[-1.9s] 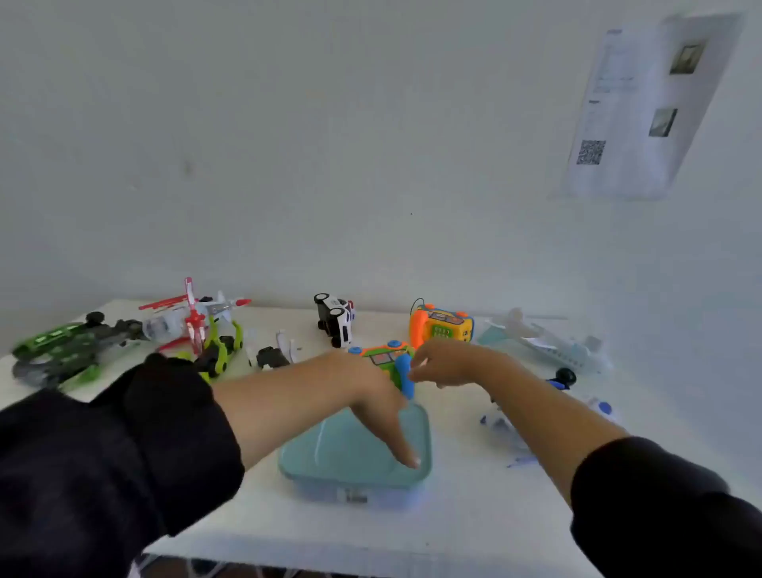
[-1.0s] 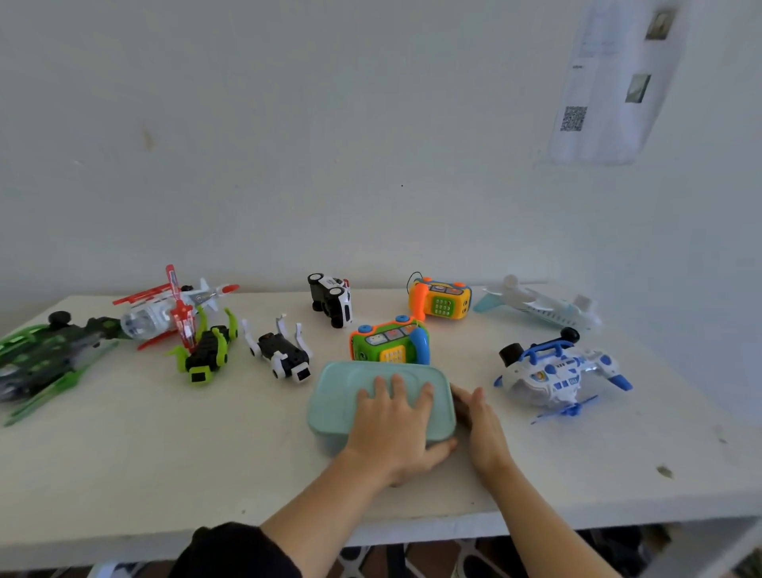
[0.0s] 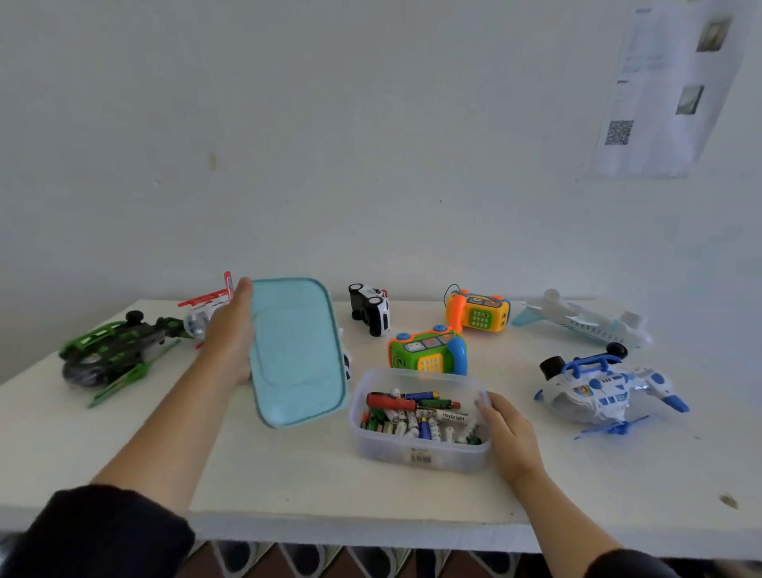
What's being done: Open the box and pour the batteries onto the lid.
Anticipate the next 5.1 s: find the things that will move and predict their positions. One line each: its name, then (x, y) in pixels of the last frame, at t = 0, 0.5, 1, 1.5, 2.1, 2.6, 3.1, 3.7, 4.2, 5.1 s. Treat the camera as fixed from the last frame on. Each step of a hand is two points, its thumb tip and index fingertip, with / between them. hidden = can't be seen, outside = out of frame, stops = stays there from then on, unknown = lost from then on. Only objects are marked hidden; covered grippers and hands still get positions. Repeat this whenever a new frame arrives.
teal box lid: (298, 352) (277, 443) (286, 437) (286, 437) (286, 437) (286, 437) (280, 447) (312, 368) (311, 348) (311, 348)
clear plastic box: (421, 421) (421, 422) (421, 426) (421, 416) (420, 431) (420, 431) (420, 431) (411, 414) (407, 407) (413, 402)
red-handled screwdriver: (405, 404) (405, 404) (409, 402) (200, 400) (213, 400) (213, 400) (213, 400) (213, 400) (234, 404) (247, 375)
white and black toy dog: (345, 361) (345, 361) (345, 361) (345, 361) (325, 343) (321, 317) stops
green and black toy dog: (255, 350) (255, 350) (255, 350) (255, 350) (261, 342) (266, 317) stops
green toy phone with blue handset: (427, 353) (427, 353) (427, 353) (427, 353) (420, 349) (403, 314) stops
left hand: (253, 281)/(271, 304) (259, 389)/(248, 402) (402, 398)/(397, 393) (184, 424)/(190, 423) (352, 358)/(307, 333) (346, 323)/(303, 309) (323, 417)/(299, 378) (305, 352)/(302, 346) (243, 377)/(248, 359) (391, 414)/(443, 372)
right hand: (481, 402)/(467, 401) (481, 399)/(466, 403) (476, 398)/(463, 401) (471, 391)/(460, 394) (389, 353)/(399, 327) (379, 320)/(386, 295) (363, 347)/(372, 323) (399, 361)/(387, 368) (379, 355)/(361, 359) (457, 345)/(447, 364)

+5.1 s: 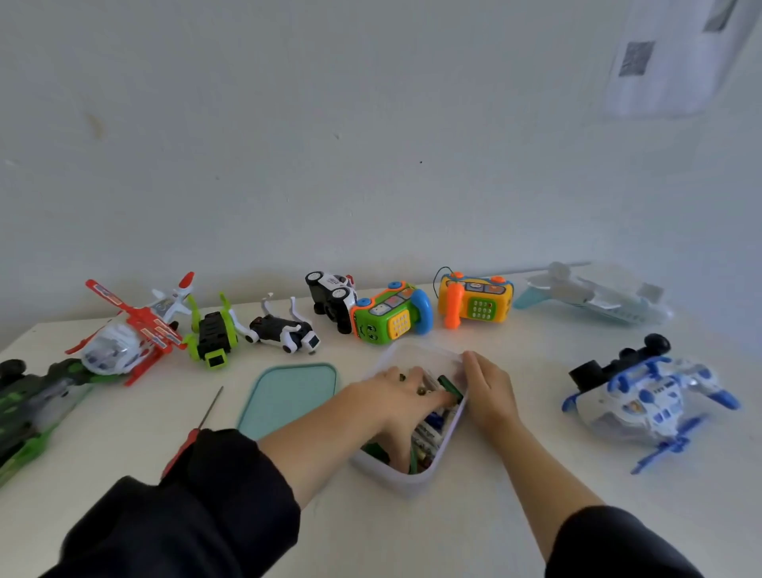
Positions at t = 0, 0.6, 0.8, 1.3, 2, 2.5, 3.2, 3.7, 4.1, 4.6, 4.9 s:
clear plastic box: (414, 420) (410, 423) (395, 421) (400, 414) (399, 418) (400, 412) (390, 416) (387, 418) (389, 415) (393, 409) (395, 410)
handful of batteries: hidden (420, 403) (380, 346) (303, 395) (290, 397) (290, 397) (290, 397) hidden hidden hidden hidden
handful of batteries: hidden hidden hidden hidden hidden (424, 423) (408, 435) (341, 362) (281, 398) (276, 404) hidden
left hand: (397, 459)/(453, 390) (401, 408)/(414, 406) (375, 356)/(391, 355) (301, 396)/(294, 382) (400, 454)/(447, 377) (414, 453)/(436, 406) (393, 445)/(431, 424) (327, 363)/(338, 370) (282, 395)/(300, 387) (266, 379)/(273, 382) (383, 445)/(434, 376)
right hand: (467, 353)/(455, 378) (459, 348)/(454, 381) (452, 361)/(459, 371) (460, 358)/(447, 360) (453, 359)/(455, 371) (454, 359)/(453, 370) (448, 363)/(446, 372) stops

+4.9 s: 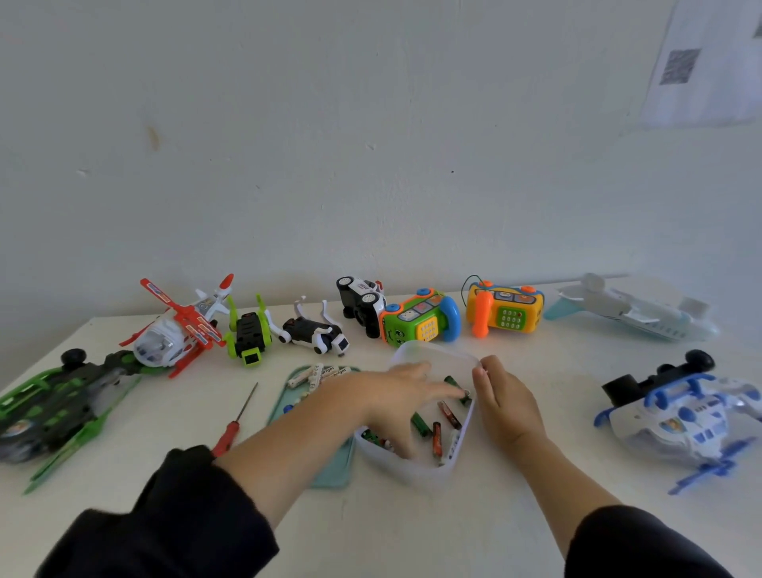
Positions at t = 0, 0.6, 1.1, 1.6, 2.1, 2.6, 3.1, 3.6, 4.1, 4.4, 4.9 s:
clear plastic box: (420, 415) (419, 411) (416, 411) (418, 413) (419, 414) (425, 415) (427, 417) (431, 423) (432, 427) stops
handful of batteries: hidden (435, 429) (427, 435) (429, 418) (329, 392) (326, 404) hidden hidden hidden hidden hidden
handful of batteries: hidden hidden hidden hidden (423, 449) (423, 449) (438, 452) (443, 454) (441, 467) (430, 471) (470, 454)
left hand: (410, 447)/(461, 382) (426, 456)/(448, 419) (396, 450)/(448, 421) (417, 414)/(430, 421) (319, 390)/(331, 391) (337, 407)/(343, 383) (422, 450)/(470, 439) (433, 465)/(465, 454) (440, 464)/(470, 474) (451, 489)/(461, 495) (462, 464)/(453, 467)
right hand: (475, 367)/(478, 382) (474, 367)/(481, 383) (473, 369)/(482, 388) (468, 364)/(481, 387) (477, 375)/(467, 371) (483, 369)/(477, 342) (477, 369)/(470, 346) (483, 375)/(469, 347) stops

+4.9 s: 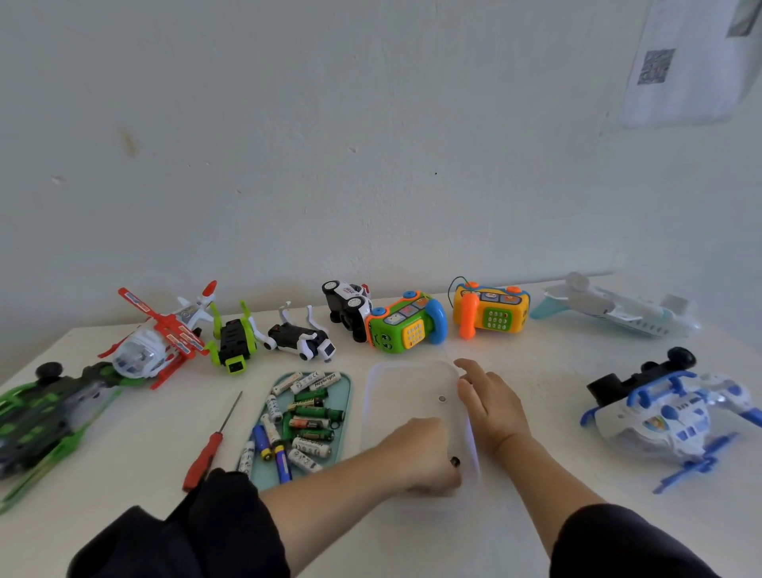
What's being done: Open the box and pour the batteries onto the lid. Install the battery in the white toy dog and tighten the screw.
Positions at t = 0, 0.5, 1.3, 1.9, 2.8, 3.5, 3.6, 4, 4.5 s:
clear plastic box: (419, 435) (414, 439) (424, 432) (423, 430) (494, 385) stops
white and black toy dog: (299, 340) (299, 340) (299, 340) (299, 341) (308, 310) (383, 360) (381, 359) (387, 360) (390, 360)
handful of batteries: (452, 462) (296, 389) (302, 400) hidden hidden hidden hidden hidden hidden
left hand: (449, 470)/(440, 473) (300, 388)/(292, 390) (317, 380)/(308, 372) (286, 357)/(276, 342) (273, 280)/(286, 293) (393, 350)/(384, 349) (398, 353)/(380, 347) (399, 360)/(391, 347) (396, 359)/(390, 350)
right hand: (466, 386)/(452, 355) (462, 383)/(460, 399) (464, 369)/(456, 388) (462, 370)/(462, 402) (487, 319)/(503, 298) (381, 409)/(397, 369) (377, 408)/(394, 363) (374, 407)/(400, 353) (374, 403)/(394, 373)

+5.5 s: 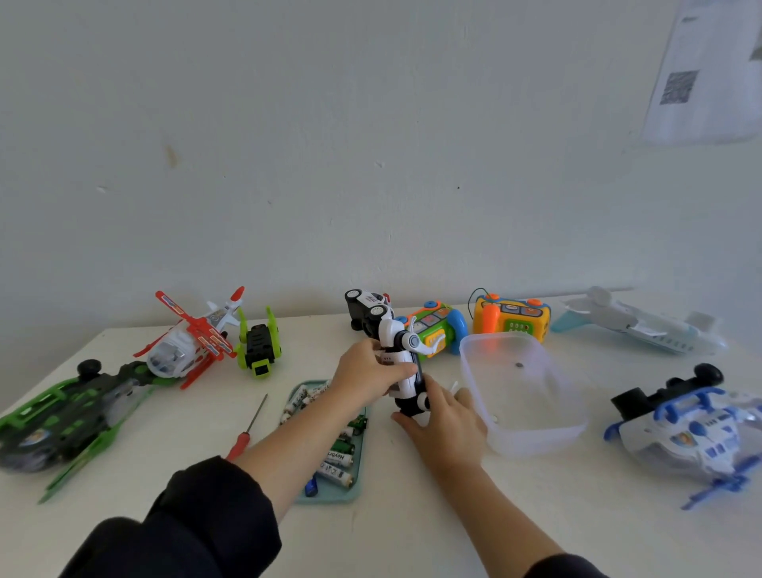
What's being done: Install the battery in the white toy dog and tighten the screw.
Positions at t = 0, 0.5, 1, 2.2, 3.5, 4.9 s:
clear plastic box: (522, 393) (522, 393) (522, 393) (522, 393) (522, 393) (475, 390)
red-handled screwdriver: (244, 437) hidden hidden (344, 297) (342, 283) (437, 342)
white and black toy dog: (405, 366) (413, 364) (406, 368) (421, 362) (402, 366) (541, 291)
white battery cover: (401, 371) (350, 336) (312, 364) hidden hidden (310, 363)
small blue battery: hidden (407, 361) (400, 366) (415, 360) (397, 365) (496, 398)
small blue battery: hidden (416, 361) (409, 366) (424, 360) (405, 363) (546, 292)
left hand: (418, 368)/(401, 354) (357, 330)/(342, 322) (317, 344)/(291, 337) (336, 276)/(330, 274) (339, 272)/(335, 264) (426, 347)/(420, 346)
right hand: (393, 414)/(420, 378) (402, 401)/(429, 367) (395, 404)/(423, 374) (406, 399)/(432, 360) (392, 407)/(413, 368) (526, 332)/(560, 289)

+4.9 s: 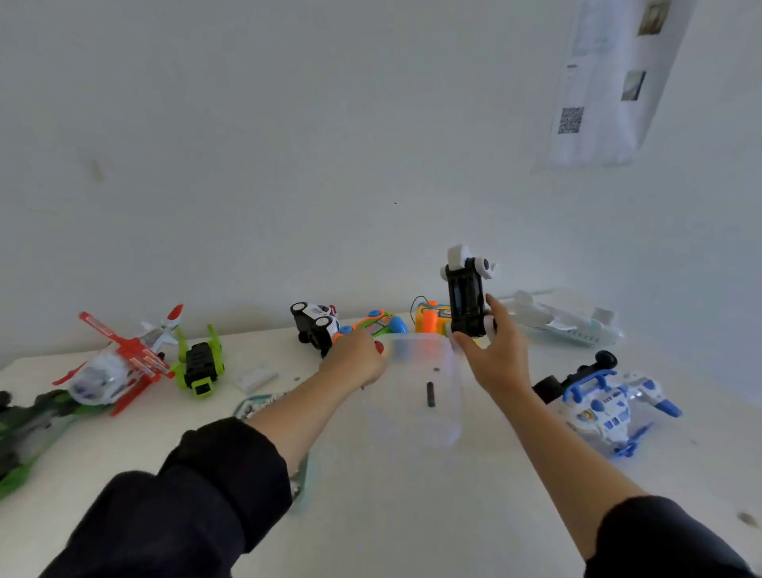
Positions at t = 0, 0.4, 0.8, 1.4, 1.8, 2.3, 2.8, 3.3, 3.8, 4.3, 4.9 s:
clear plastic box: (412, 389) (152, 417) (141, 467) (115, 476) stops
red-handled screwdriver: (377, 347) (128, 351) (176, 357) (261, 369) (261, 380) (257, 382) (254, 387) (267, 392) (280, 441) (279, 384) (228, 385)
white and black toy dog: (467, 294) (346, 346) (329, 375) (329, 375) (329, 374) (328, 374) (325, 375) (333, 375) (333, 376) (324, 379) (321, 378)
small blue battery: (430, 394) (211, 425) (197, 460) (180, 468) (160, 476) (160, 476) (160, 476) (160, 476) (160, 476) (160, 476) hidden
small blue battery: (470, 296) (349, 346) (331, 373) (331, 375) (331, 374) (330, 374) (328, 375) (330, 373) (329, 375) (320, 378) hidden
left hand: (368, 353)/(363, 353) (112, 379)/(115, 378) (109, 419)/(94, 396) (256, 344)/(245, 342) (258, 359)/(248, 359) (255, 361)/(243, 364) (253, 368)/(241, 370) (281, 376)/(257, 374) (273, 439)/(260, 454) (287, 390)/(286, 394) (231, 393)/(215, 406)
right hand: (455, 332)/(482, 292) (330, 386)/(359, 341) (315, 421)/(340, 371) (314, 417)/(344, 369) (313, 416)/(344, 369) (312, 417)/(345, 370) (310, 419)/(341, 370) (314, 411)/(345, 374) (315, 408)/(348, 377) (309, 415)/(337, 378) (310, 417)/(337, 376)

